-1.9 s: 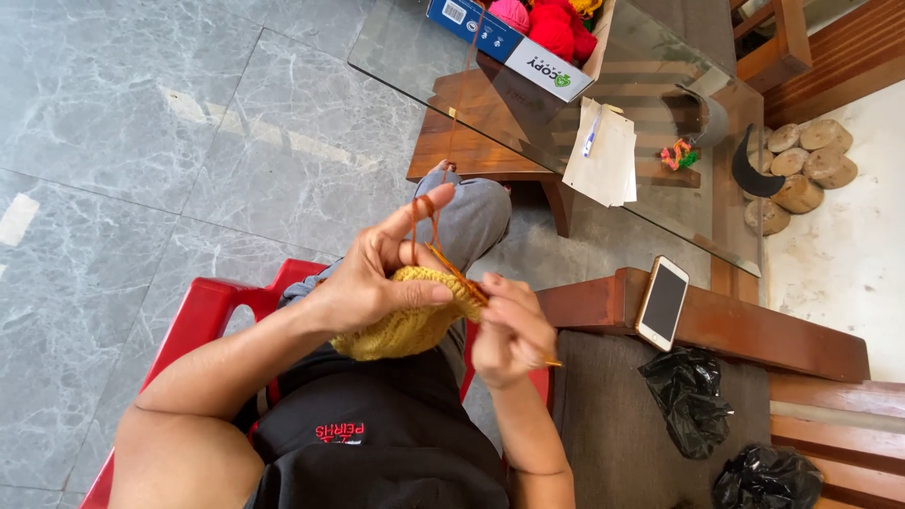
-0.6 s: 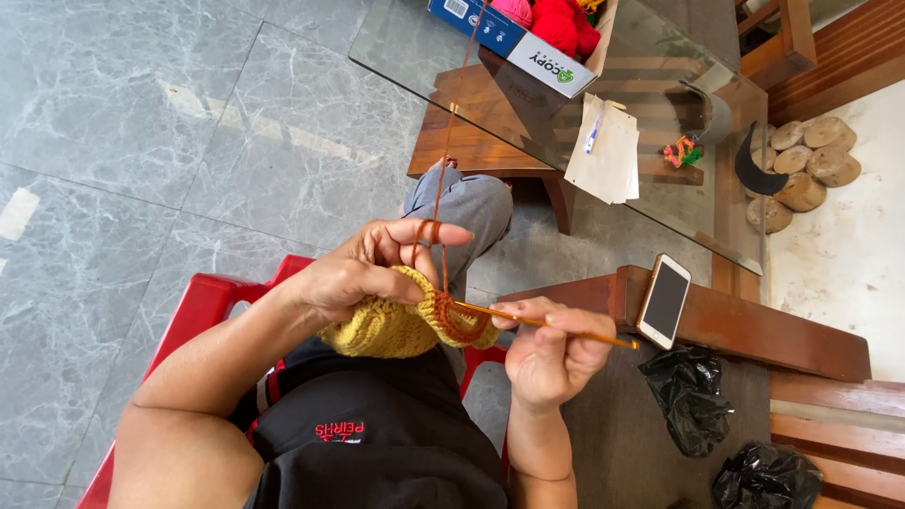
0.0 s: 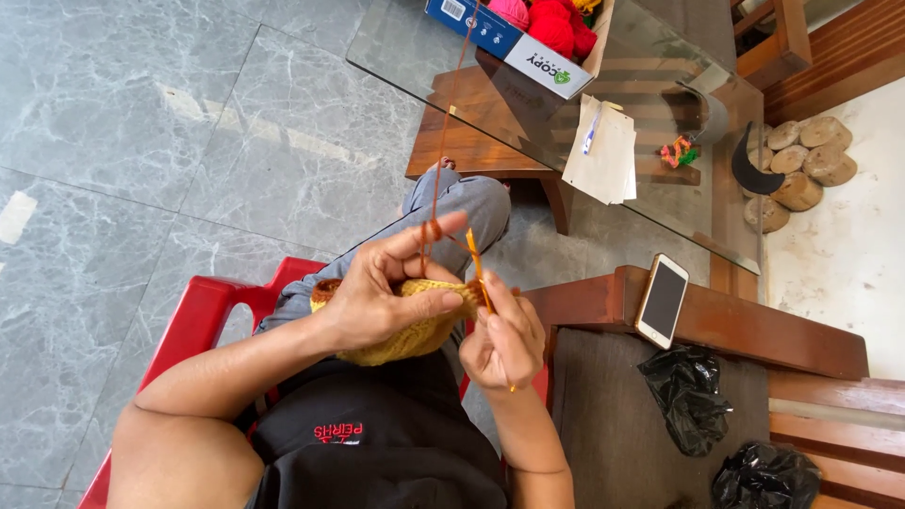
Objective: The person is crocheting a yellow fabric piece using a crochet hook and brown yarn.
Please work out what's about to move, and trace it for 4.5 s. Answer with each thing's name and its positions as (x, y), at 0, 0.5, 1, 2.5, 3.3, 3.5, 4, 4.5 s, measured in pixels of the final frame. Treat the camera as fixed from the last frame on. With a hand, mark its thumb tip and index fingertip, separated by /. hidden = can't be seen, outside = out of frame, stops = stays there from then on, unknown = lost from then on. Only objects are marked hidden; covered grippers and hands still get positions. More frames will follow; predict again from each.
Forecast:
gold crochet hook: (491, 307) (529, 292) (473, 334) (525, 289) (486, 306) (526, 320) (473, 299) (528, 323)
brown yarn strand: (433, 215) (432, 211) (421, 207) (440, 217) (433, 206) (416, 206) (432, 212) (437, 218)
left hand: (464, 307)/(468, 217) (445, 286)/(463, 225) (448, 276)/(452, 211) (410, 315)/(470, 224) (454, 302)/(458, 203) (443, 282)/(454, 215) (463, 303)/(459, 206) (425, 296)/(458, 242)
right hand: (482, 313)/(495, 327) (547, 293)/(546, 291) (462, 327)/(464, 330) (530, 292)/(527, 288) (483, 305)/(481, 312) (538, 329)/(537, 326) (464, 302)/(469, 305) (540, 335)/(534, 328)

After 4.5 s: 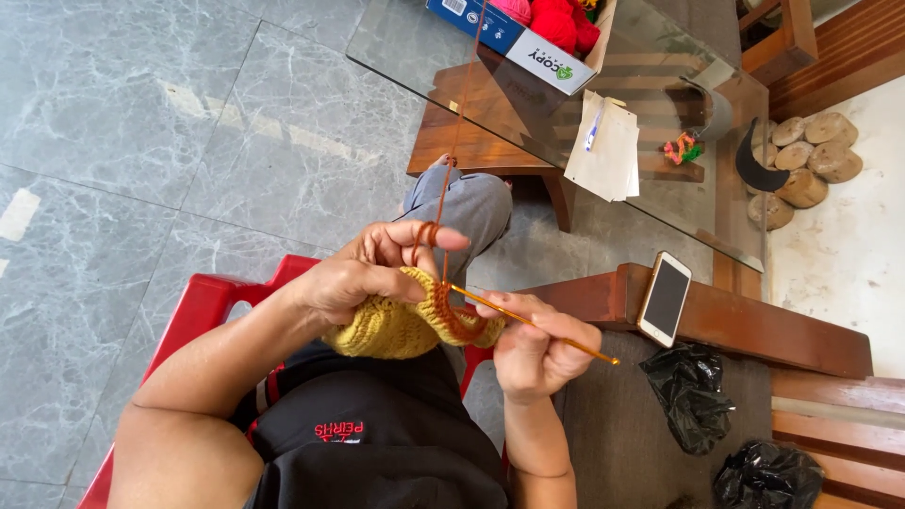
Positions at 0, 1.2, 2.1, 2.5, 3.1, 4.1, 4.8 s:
yellow crocheted piece with brown edging: (402, 321) (435, 225) (423, 227) (422, 230) (433, 243) (453, 273) (476, 277)
gold crochet hook: (529, 322) (485, 143) (495, 286) (501, 248) (503, 272) (578, 326) (554, 343)
brown yarn strand: (437, 216) (403, 99) (432, 225) (425, 203) (380, 182) (437, 200) (476, 212)
left hand: (425, 295)/(458, 241) (410, 148)/(406, 164) (452, 285)/(446, 287) (446, 252)/(450, 223) (403, 215)/(392, 236) (408, 278)/(413, 269) (495, 297)/(512, 307)
right hand: (541, 335)/(535, 328) (543, 204)/(536, 199) (485, 319)/(478, 261) (488, 252)/(480, 250) (492, 271)/(493, 268) (573, 314)/(579, 326) (547, 332)/(549, 337)

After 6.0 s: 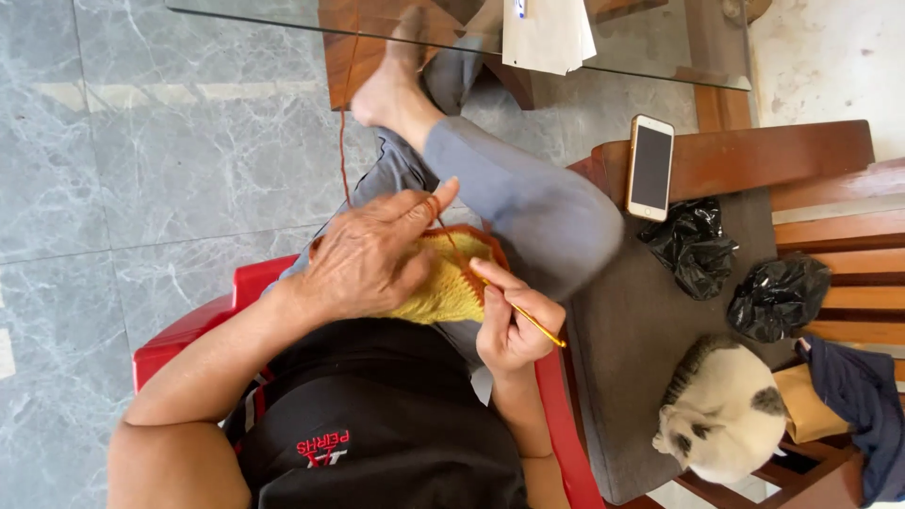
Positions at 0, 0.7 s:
yellow crocheted piece with brown edging: (431, 280) (398, 251)
gold crochet hook: (518, 310) (495, 285)
brown yarn strand: (348, 191) (385, 183)
left hand: (431, 252)/(455, 185) (463, 267)/(450, 167)

